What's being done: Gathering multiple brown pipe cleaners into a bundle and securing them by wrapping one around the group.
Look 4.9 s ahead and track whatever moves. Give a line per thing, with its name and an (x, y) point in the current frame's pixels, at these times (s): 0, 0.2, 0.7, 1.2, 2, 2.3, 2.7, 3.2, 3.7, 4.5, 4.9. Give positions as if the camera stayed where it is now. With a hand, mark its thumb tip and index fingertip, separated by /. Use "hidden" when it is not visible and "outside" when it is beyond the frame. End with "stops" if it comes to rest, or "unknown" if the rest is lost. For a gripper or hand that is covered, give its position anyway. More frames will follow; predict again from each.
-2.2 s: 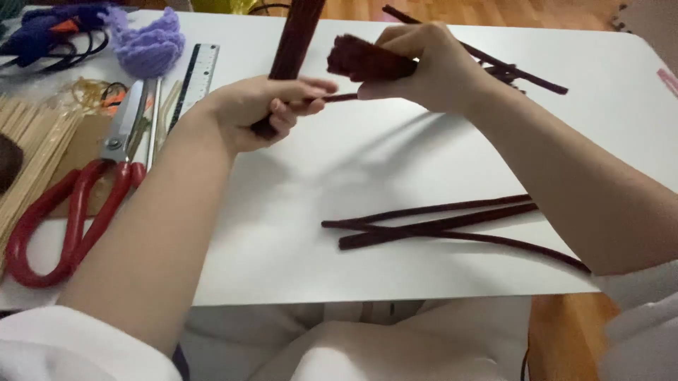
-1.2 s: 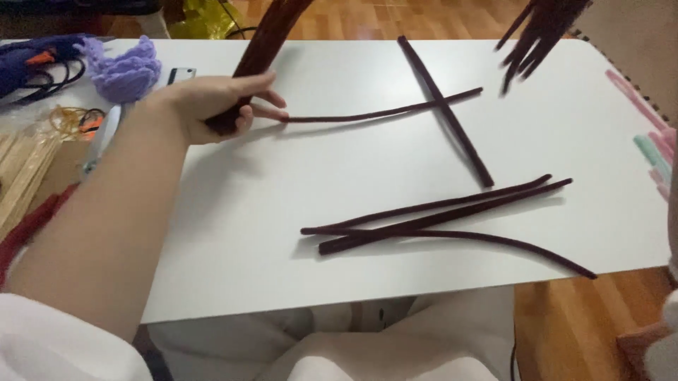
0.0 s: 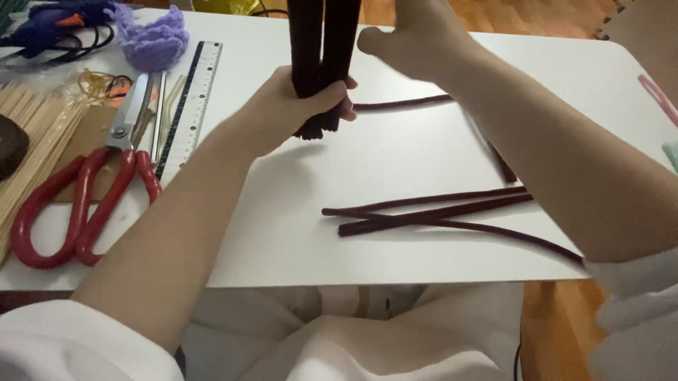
large bundle of brown pipe cleaners: (306, 42) (331, 41) (322, 40) (383, 52) (374, 49) (373, 49) (364, 50) (373, 65) (368, 51) (369, 50) (362, 57)
bundle of brown pipe cleaners: (339, 42) (364, 47) (380, 47) hidden hidden hidden hidden hidden hidden hidden hidden
left hand: (345, 85)/(352, 91) (361, 98)/(369, 94) (362, 114)/(371, 97) (386, 141)/(377, 132) (368, 128)/(365, 127) (365, 133)/(361, 133) (361, 132)/(356, 134) (426, 39)/(404, 27) (427, 14)/(381, 41) (413, 57)/(372, 79) (408, 57)/(375, 83)
right hand: (363, 44)/outside (346, 22)/(354, 7) (329, 49)/(359, 52) (347, 71)/(352, 57) (334, 54)/(365, 84) (337, 55)/(368, 84) (333, 61)/(378, 77) (328, 108)/(347, 116) (325, 116)/(365, 120) (312, 130)/(327, 90) (454, 110)/(477, 87)

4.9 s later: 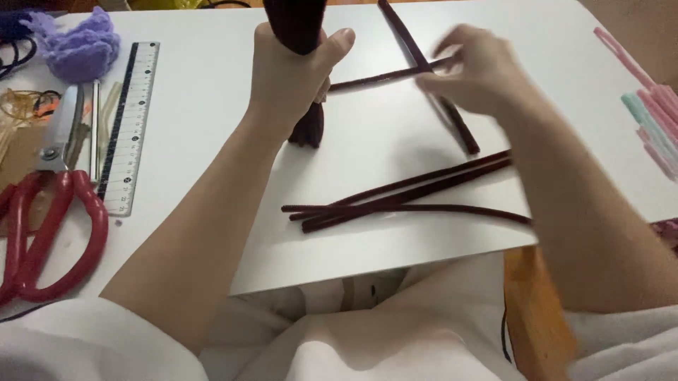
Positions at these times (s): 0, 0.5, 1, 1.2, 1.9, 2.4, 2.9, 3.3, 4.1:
large bundle of brown pipe cleaners: (299, 44) (304, 54) (301, 54) (299, 58) (306, 57) (309, 58) (303, 57) (309, 51) (316, 49)
pair of brown pipe cleaners: (429, 76) (451, 71) (446, 74) (448, 80) (477, 79) (478, 74) (480, 89) (459, 17) (352, 38)
left hand: (349, 39)/(316, 71) (350, 61)/(321, 87) (347, 82)/(321, 107) (345, 83)/(321, 106) (347, 90)/(317, 111) (358, 83)/(325, 102) (352, 109)/(327, 117) (354, 112)/(330, 119) (356, 123)/(353, 107)
right hand: (409, 89)/(430, 62) (459, 92)/(459, 98) (516, 66)/(506, 67) (533, 72)/(531, 39) (430, 85)/(444, 94) (466, 78)/(474, 82) (484, 93)/(499, 94) outside (345, 80)/(323, 56)

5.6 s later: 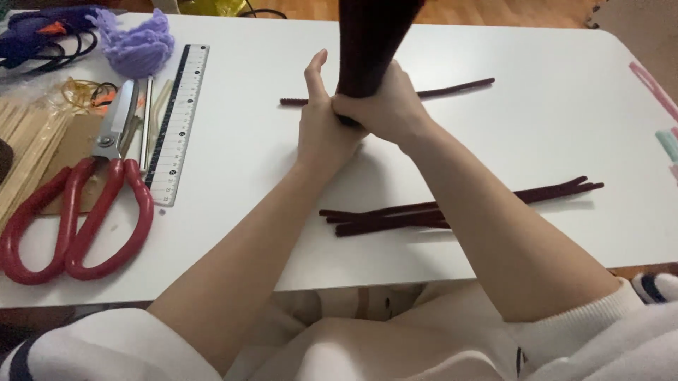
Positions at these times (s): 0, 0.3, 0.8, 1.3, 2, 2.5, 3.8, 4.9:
large bundle of brown pipe cleaners: (363, 64) (353, 61) (355, 61) (351, 56) (340, 58) (341, 57) (367, 58) (372, 52)
single brown pipe cleaner: (424, 94) (424, 94) (424, 94) (424, 94) (445, 51) (387, 31) hidden hidden
left hand: (357, 123)/(322, 57) (367, 121)/(335, 66) (384, 80)/(361, 61) (389, 75)/(361, 80) (389, 75)/(355, 80) (374, 104)/(358, 104) (364, 150)/(334, 104) (406, 2)/(374, 15)
right hand: (345, 106)/(364, 93) (337, 93)/(355, 81) (329, 131)/(331, 98) (424, 98)/(416, 82) (432, 36)/(421, 38) (370, 48)/(363, 64) (331, 82)/(337, 94) (359, 103)/(378, 102)

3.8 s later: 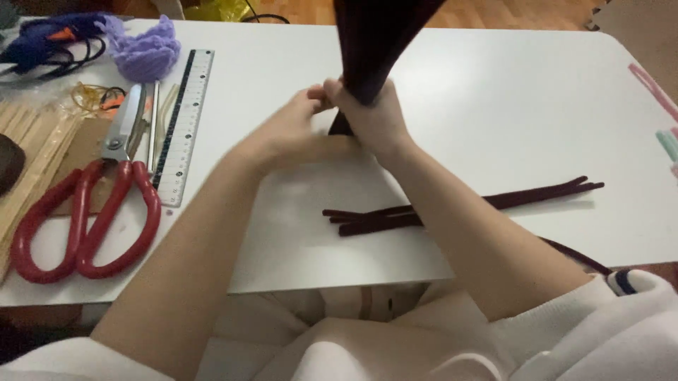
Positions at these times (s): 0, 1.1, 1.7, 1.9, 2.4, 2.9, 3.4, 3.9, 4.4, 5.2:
large bundle of brown pipe cleaners: (367, 66) (372, 60) (363, 52) (357, 56) (452, 70) (459, 94) (442, 76) (446, 65) (367, 31) (341, 31)
left hand: (364, 155)/(335, 110) (404, 12)/(373, 25) (394, 5)/(365, 18) (393, 10)/(368, 23) (419, 110)/(424, 102) (329, 92)/(347, 103) (325, 76)/(352, 78) (317, 85)/(335, 74) (364, 83)/(350, 60) (345, 93)/(339, 94)
right hand: (331, 89)/(338, 100) (359, 110)/(378, 109) (349, 101)/(353, 112) (327, 110)/(326, 105) (430, 50)/(424, 72) (470, 67)/(467, 70) (453, 48)/(454, 56) (456, 34)/(452, 49) outside (310, 30)/(339, 46)

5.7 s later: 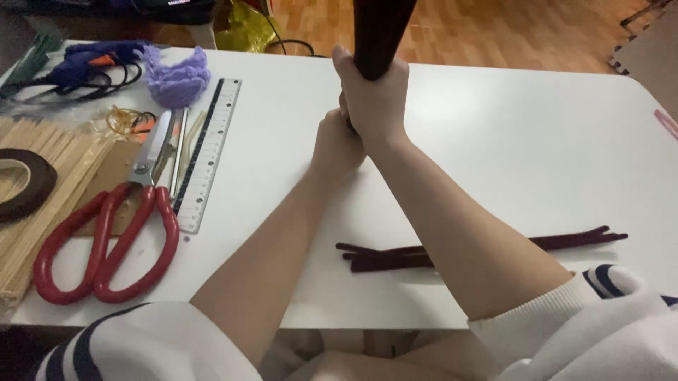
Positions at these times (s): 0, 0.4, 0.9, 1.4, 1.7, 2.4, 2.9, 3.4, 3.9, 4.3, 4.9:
large bundle of brown pipe cleaners: (373, 61) (376, 60) (384, 58) (381, 58) (380, 61) (362, 83) (337, 59) (328, 57) (333, 61) (331, 58) (324, 72)
left hand: (354, 131)/(346, 136) (353, 134)/(343, 135) (358, 136)/(347, 138) (354, 138)/(346, 140) (359, 131)/(354, 124) (342, 123)/(323, 58) (370, 24)/(346, 63) (354, 17)/(336, 58) (365, 5)/(338, 39) (354, 21)/(328, 51) (342, 73)/(329, 95)
right hand: (339, 55)/(367, 82) (347, 51)/(369, 78) (355, 52)/(376, 75) (355, 54)/(375, 75) (353, 54)/(381, 77) (336, 106)/(362, 121) (339, 121)/(354, 127) (322, 130)/(345, 128) (327, 128)/(348, 133) (315, 128)/(334, 119) (360, 91)/(352, 81)

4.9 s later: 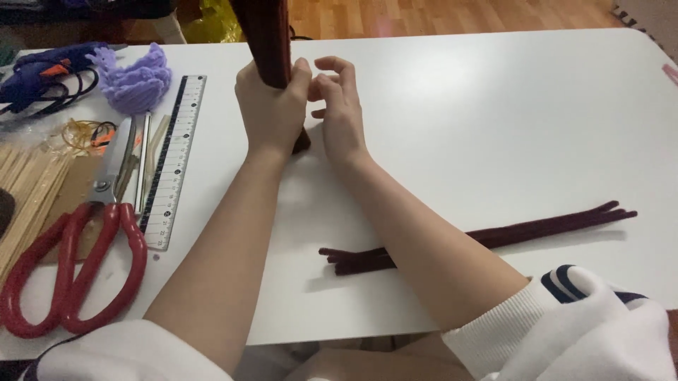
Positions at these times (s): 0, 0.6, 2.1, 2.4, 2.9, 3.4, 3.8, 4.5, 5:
large bundle of brown pipe cleaners: (274, 64) (282, 69) (423, 108) (418, 115) (387, 138) (379, 145) (373, 144) stops
small bunch of brown pipe cleaners: (479, 239) (479, 239) (479, 239) (479, 239) (479, 239) (486, 243) (447, 205) (447, 212) (439, 220)
curved brown pipe cleaner: (547, 279) (547, 279) (547, 279) (547, 279) (547, 279) (489, 231) (453, 193) (448, 186) (443, 187)
left hand: (300, 62)/(288, 88) (317, 97)/(308, 110) (318, 160)/(301, 162) (340, 177)/(308, 152) (331, 165)/(291, 146) (314, 171)/(270, 119) (237, 171)/(233, 171) (181, 167)/(199, 149) (215, 155)/(219, 134)
right hand: (322, 80)/(314, 68) (316, 99)/(303, 81) (358, 100)/(370, 113) (404, 85)/(409, 96) (479, 186)/(480, 179) (450, 254)/(440, 244) (430, 207)/(422, 210) (427, 198)/(419, 196) (429, 207)/(419, 210)

